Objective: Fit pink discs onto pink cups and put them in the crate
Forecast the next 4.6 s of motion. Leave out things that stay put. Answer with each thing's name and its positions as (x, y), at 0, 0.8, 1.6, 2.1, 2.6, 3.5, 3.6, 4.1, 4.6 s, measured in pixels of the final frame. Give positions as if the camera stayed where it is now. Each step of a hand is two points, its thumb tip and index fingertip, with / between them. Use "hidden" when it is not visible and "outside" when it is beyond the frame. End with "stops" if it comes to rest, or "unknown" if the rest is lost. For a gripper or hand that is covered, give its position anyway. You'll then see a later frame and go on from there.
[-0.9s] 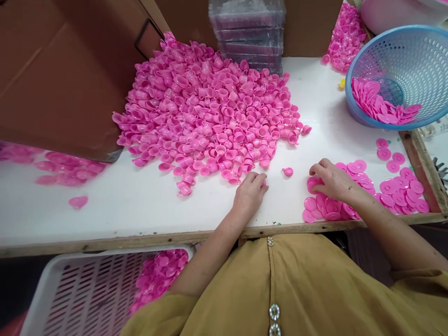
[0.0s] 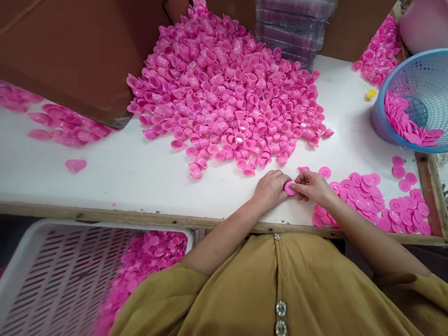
pink disc: hidden hidden (334, 187) (329, 174) (288, 184) (288, 181) (286, 180) (286, 179) hidden
right hand: (286, 185)/(296, 186) (285, 186)/(294, 184) (332, 189)/(335, 186) (331, 173)/(330, 173) (287, 182)/(293, 182) (285, 183)/(291, 179) (284, 182)/(292, 180) (284, 183)/(293, 179) (337, 181)/(340, 178)

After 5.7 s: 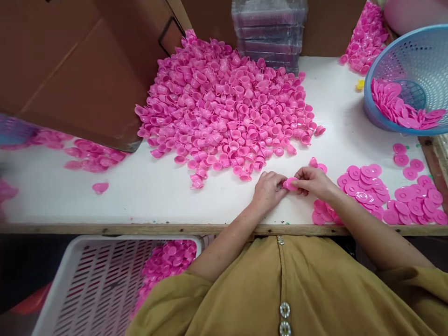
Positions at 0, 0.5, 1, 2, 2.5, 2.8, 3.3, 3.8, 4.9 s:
pink disc: (292, 184) (287, 185) (286, 185) (138, 278) hidden hidden hidden hidden hidden
pink cup: (313, 162) (313, 162) (313, 162) (313, 162) (301, 170) (294, 174) hidden hidden hidden
pink disc: (321, 169) (321, 169) (321, 169) (322, 171) (332, 172) (322, 172) (289, 183) stops
left hand: (289, 187)/(288, 183) (289, 187)/(287, 185) (290, 190)/(286, 185) (127, 258)/(125, 265) (309, 170)/(315, 170) (296, 180)/(296, 173) (292, 185)/(289, 182) (291, 188)/(288, 184) (293, 193)/(286, 186)
right hand: (288, 183)/(296, 182) (283, 185)/(291, 181) (281, 186)/(291, 183) (320, 172)/(321, 169) (328, 173)/(327, 169) (318, 171)/(319, 170) (284, 182)/(291, 181) (281, 185)/(291, 182) (285, 186)/(294, 184)

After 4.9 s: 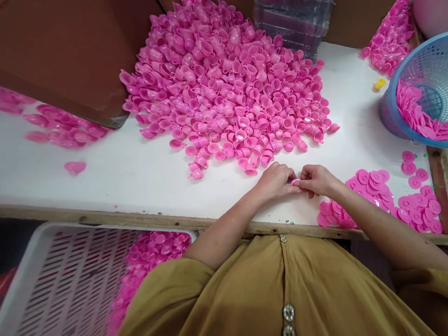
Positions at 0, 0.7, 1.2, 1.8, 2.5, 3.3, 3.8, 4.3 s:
pink disc: (296, 182) (174, 230) hidden hidden hidden hidden hidden hidden
pink disc: hidden (323, 216) (338, 180) (324, 178) (332, 182) (321, 188) stops
pink cup: hidden hidden hidden hidden hidden (290, 173) (309, 179) (303, 188)
left hand: (300, 192)/(293, 183) (185, 229)/(181, 225) (112, 174)/(107, 166) (180, 91)/(177, 91) (268, 180)/(268, 157) (290, 173)/(280, 171) (292, 192)/(294, 178) (304, 190)/(303, 185)
right hand: (293, 184)/(303, 182) (318, 221)/(310, 211) (339, 184)/(336, 176) (323, 181)/(322, 174) (327, 180)/(328, 180) (322, 192)/(319, 195) (322, 189)/(319, 185) (324, 187)/(321, 185)

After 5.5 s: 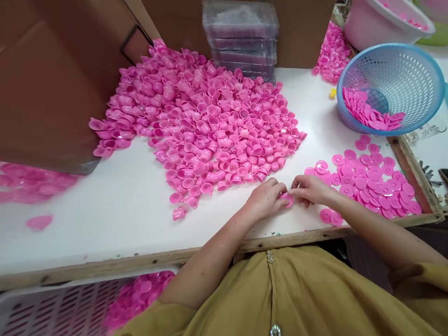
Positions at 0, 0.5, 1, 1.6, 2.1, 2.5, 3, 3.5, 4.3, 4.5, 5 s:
pink disc: (286, 200) (131, 308) hidden hidden hidden hidden hidden hidden hidden hidden hidden
pink disc: hidden (313, 175) (296, 178) (288, 196) (280, 200) (277, 194) (235, 221) hidden hidden hidden hidden
pink cup: hidden hidden hidden hidden hidden hidden hidden hidden (267, 188) (283, 197) hidden
pink disc: hidden hidden hidden hidden hidden hidden hidden (323, 167) (297, 187) (298, 187) (284, 201)
left hand: (286, 200)/(284, 197) (155, 296)/(151, 290) unknown
right hand: (289, 190)/(295, 188) (309, 180)/(310, 171) (299, 178)/(295, 176) (285, 194)/(291, 192) (275, 200)/(281, 195) (273, 200)/(280, 196) (284, 197)/(289, 195) (322, 167)/(324, 166) (296, 188)/(293, 185) (297, 188)/(297, 187) (281, 199)/(287, 196)

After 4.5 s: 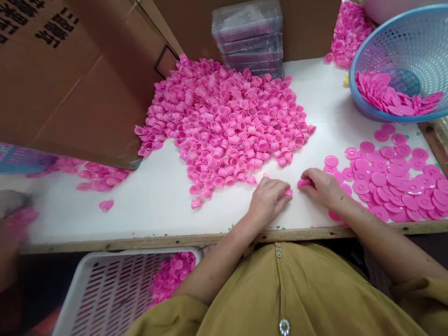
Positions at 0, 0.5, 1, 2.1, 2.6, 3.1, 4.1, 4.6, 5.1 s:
pink disc: (305, 183) (289, 196) (288, 190) (287, 187) (284, 194) hidden hidden hidden hidden
pink disc: hidden hidden hidden hidden hidden (332, 163) (286, 190) (285, 189) (263, 201)
left hand: (288, 194)/(289, 190) (291, 196)/(288, 193) (287, 191)/(287, 191) (288, 192)/(287, 190) (288, 195)/(285, 187) (164, 253)/(164, 241) (289, 192)/(285, 189) (288, 192)/(282, 188) (260, 203)/(264, 199)
right hand: (303, 184)/(303, 182) (286, 194)/(292, 192) (281, 190)/(289, 185) (280, 192)/(288, 186) (284, 191)/(292, 189) (328, 164)/(334, 158) (283, 189)/(291, 187) (280, 189)/(290, 186) (291, 158)/(288, 155)

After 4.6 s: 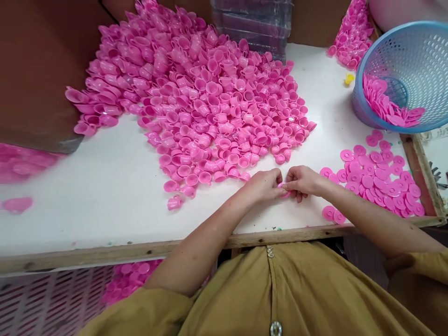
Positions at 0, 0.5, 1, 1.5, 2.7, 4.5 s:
pink disc: (283, 189) (262, 203) hidden hidden hidden hidden
pink cup: hidden (285, 152) (286, 178) (286, 183) stops
pink disc: hidden hidden hidden (317, 188) (286, 184) hidden
left hand: (286, 192)/(279, 188) (260, 206)/(262, 200) unknown
right hand: (278, 189)/(288, 186) (290, 157)/(286, 153) (288, 182)/(282, 177) (317, 191)/(316, 186) (280, 183)/(291, 180) unknown

